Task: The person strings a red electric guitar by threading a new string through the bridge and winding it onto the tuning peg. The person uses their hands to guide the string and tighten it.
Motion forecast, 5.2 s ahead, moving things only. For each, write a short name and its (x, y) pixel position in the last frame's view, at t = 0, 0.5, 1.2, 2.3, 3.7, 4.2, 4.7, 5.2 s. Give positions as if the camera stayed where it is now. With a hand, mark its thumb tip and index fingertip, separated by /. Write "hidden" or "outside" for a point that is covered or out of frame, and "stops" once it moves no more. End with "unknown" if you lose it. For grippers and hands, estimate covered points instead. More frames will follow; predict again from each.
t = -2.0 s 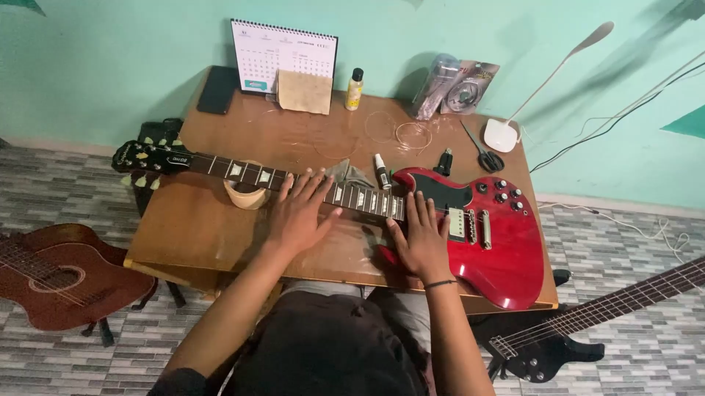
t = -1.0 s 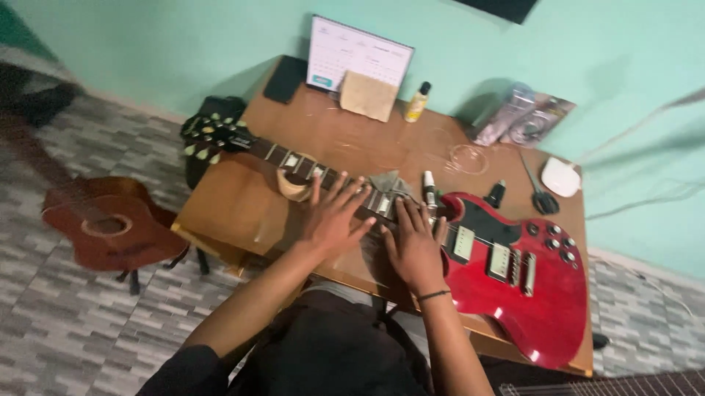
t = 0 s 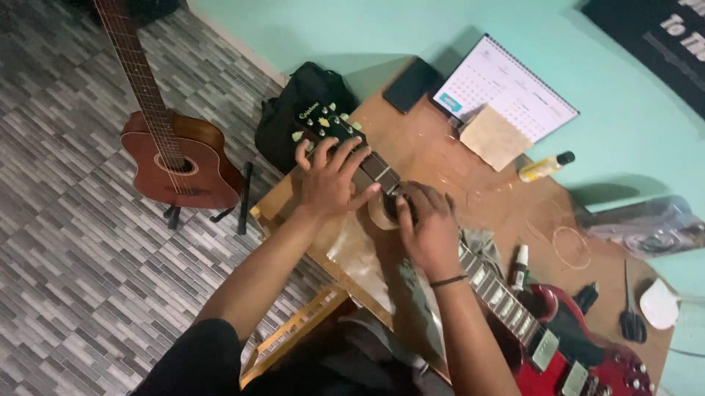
thin metal guitar string: hidden (414, 195) (384, 160) (363, 146) (417, 195) (509, 299) (580, 378) outside
left hand: (378, 188)/(369, 150) (377, 173)/(364, 138) (332, 105)/(325, 98) (339, 102)/(338, 104) (328, 103)/(318, 106) (413, 152)/(418, 156) outside/(555, 392) outside
right hand: (399, 198)/(401, 186) (350, 100)/(348, 114) (347, 108)/(341, 110) (343, 119)/(339, 117) (421, 199)/(421, 196) (543, 348)/(543, 346) (582, 367)/(595, 364) (600, 394)/(601, 384)

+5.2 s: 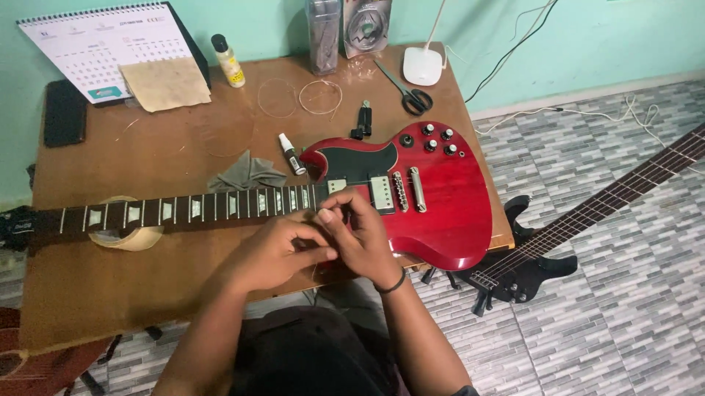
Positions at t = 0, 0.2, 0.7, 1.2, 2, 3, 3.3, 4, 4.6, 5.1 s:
thin metal guitar string: (324, 220) (335, 219) (369, 205) (388, 195) (382, 198) (313, 260) (305, 270) (384, 225) (448, 230) (420, 200)
left hand: (333, 254)/(326, 260) (318, 231)/(314, 240) (334, 220)/(322, 235) (379, 200)/(383, 198) (359, 204)/(362, 182) (350, 226)/(347, 212) (390, 222)/(391, 201) (385, 183)/(384, 177) (394, 184)/(396, 173) (410, 201)/(410, 186)
right hand: (323, 212)/(322, 204) (349, 216)/(345, 206) (396, 200)/(393, 189) (419, 195)/(417, 178) (417, 194)/(423, 198) (283, 289)/(288, 290) (256, 326)/(249, 322) (393, 232)/(381, 222) (453, 191)/(454, 183) (427, 201)/(427, 183)

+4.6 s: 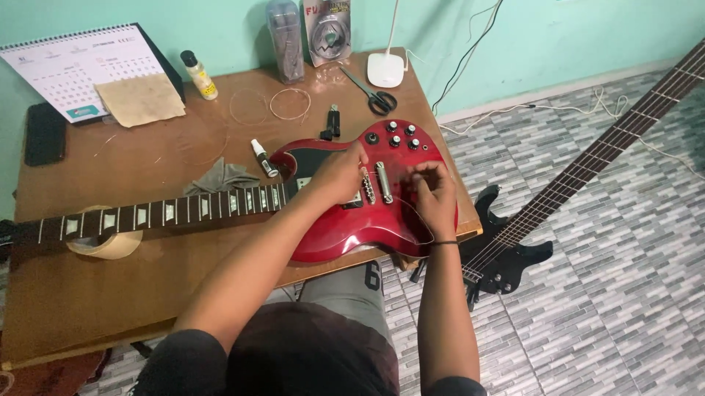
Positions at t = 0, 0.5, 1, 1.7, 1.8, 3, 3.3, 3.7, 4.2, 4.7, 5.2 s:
thin metal guitar string: (414, 215) (385, 187) (383, 179) (381, 175) (380, 175) (384, 174) (396, 171) (378, 174) (362, 175) (362, 175) (353, 175)
left hand: (360, 174)/(362, 165) (374, 188)/(375, 175) (359, 196)/(370, 160) (357, 176)/(374, 152) (357, 177)/(374, 153) (373, 193)/(385, 155) (382, 187)/(395, 168) (337, 211)/(344, 210) (330, 177)/(326, 186) (322, 175)/(323, 176) (321, 164)/(322, 172)
right hand: (417, 178)/(417, 170) (392, 189)/(391, 172) (393, 185)/(396, 169) (388, 180)/(390, 169) (389, 180)/(389, 168) (394, 178)/(393, 171) (403, 173)/(399, 173) (434, 171)/(426, 164) (395, 178)/(392, 172) (400, 176)/(399, 169) (391, 182)/(389, 173)

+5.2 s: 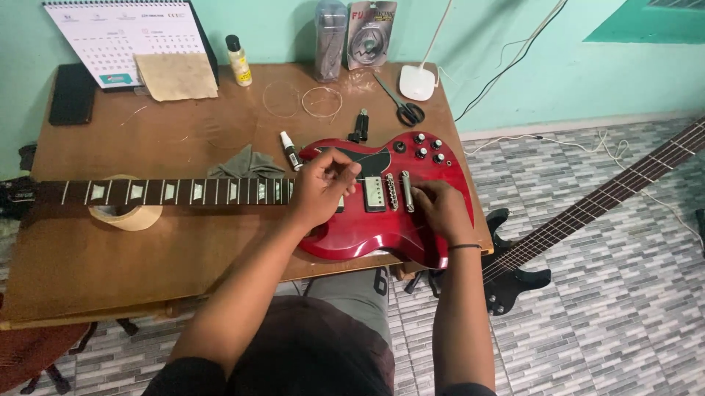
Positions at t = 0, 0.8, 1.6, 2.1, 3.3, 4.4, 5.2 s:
thin metal guitar string: (380, 181) (393, 186) (388, 188) (413, 186) (424, 180) (424, 184) (415, 185)
left hand: (357, 168)/(356, 175) (348, 157)/(355, 184) (337, 149)/(354, 178) (372, 171)/(366, 183) (381, 174)/(381, 174) (383, 192)/(382, 191) (391, 187)/(389, 188)
right hand: (413, 193)/(411, 185) (421, 190)/(425, 188) (415, 190)/(417, 185) (458, 195)/(461, 194) (467, 177)/(461, 167) (461, 185)/(464, 182) (430, 174)/(430, 178)

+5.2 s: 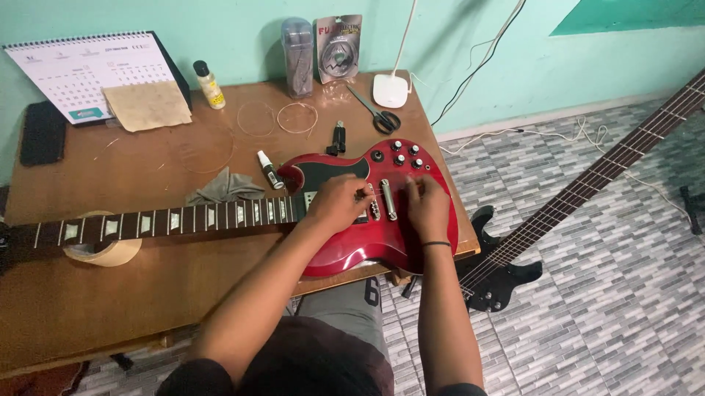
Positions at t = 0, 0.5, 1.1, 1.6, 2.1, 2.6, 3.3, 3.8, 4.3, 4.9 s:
thin metal guitar string: (394, 192) (415, 193) (410, 194) (413, 199) (414, 199) (413, 196) (411, 187) (394, 189) stops
left hand: (369, 197)/(368, 199) (380, 197)/(378, 199) (383, 191)/(380, 192) (381, 195)/(375, 187) (389, 191)/(376, 193) (385, 189)/(374, 197) (389, 191)/(379, 198) (384, 189)/(377, 202) (384, 191)/(380, 193) (383, 199)/(377, 204)
right hand: (409, 180)/(410, 184) (446, 181)/(445, 191) (443, 172)/(440, 175) (450, 186)/(446, 190) (448, 183)/(446, 188) (454, 190)/(451, 193) (424, 176)/(433, 177) (391, 200)/(393, 188) (395, 199)/(397, 198) (398, 198)/(395, 193)

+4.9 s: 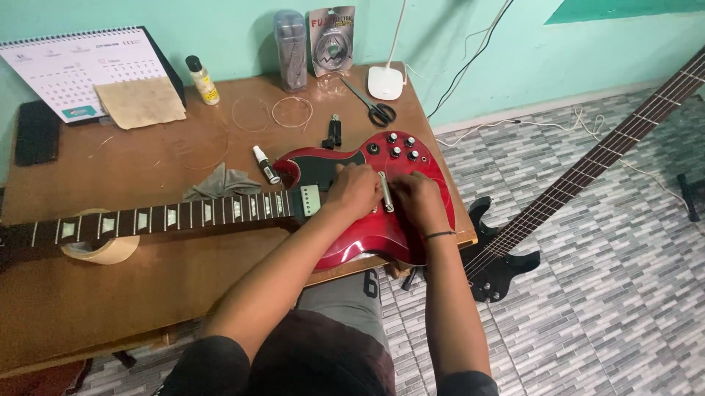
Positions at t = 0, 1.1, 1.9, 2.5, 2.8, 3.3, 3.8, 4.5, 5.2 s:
thin metal guitar string: (391, 184) (390, 185) (392, 184) (400, 185) (355, 191) (274, 214) (280, 218) (284, 243) (272, 242)
left hand: (380, 191)/(374, 196) (377, 185)/(371, 189) (376, 187)/(369, 195) (392, 194)/(394, 185) (349, 189)/(352, 184) (282, 249)/(273, 182) (232, 223)/(229, 210) (283, 255)/(296, 248) (228, 224)/(240, 237)
right hand: (395, 189)/(392, 184) (393, 190)/(391, 185) (394, 189)/(393, 185) (406, 190)/(405, 185) (357, 201)/(356, 194) (320, 259)/(280, 178) (354, 216)/(356, 207) (314, 240)/(320, 245) (309, 264)/(309, 244)

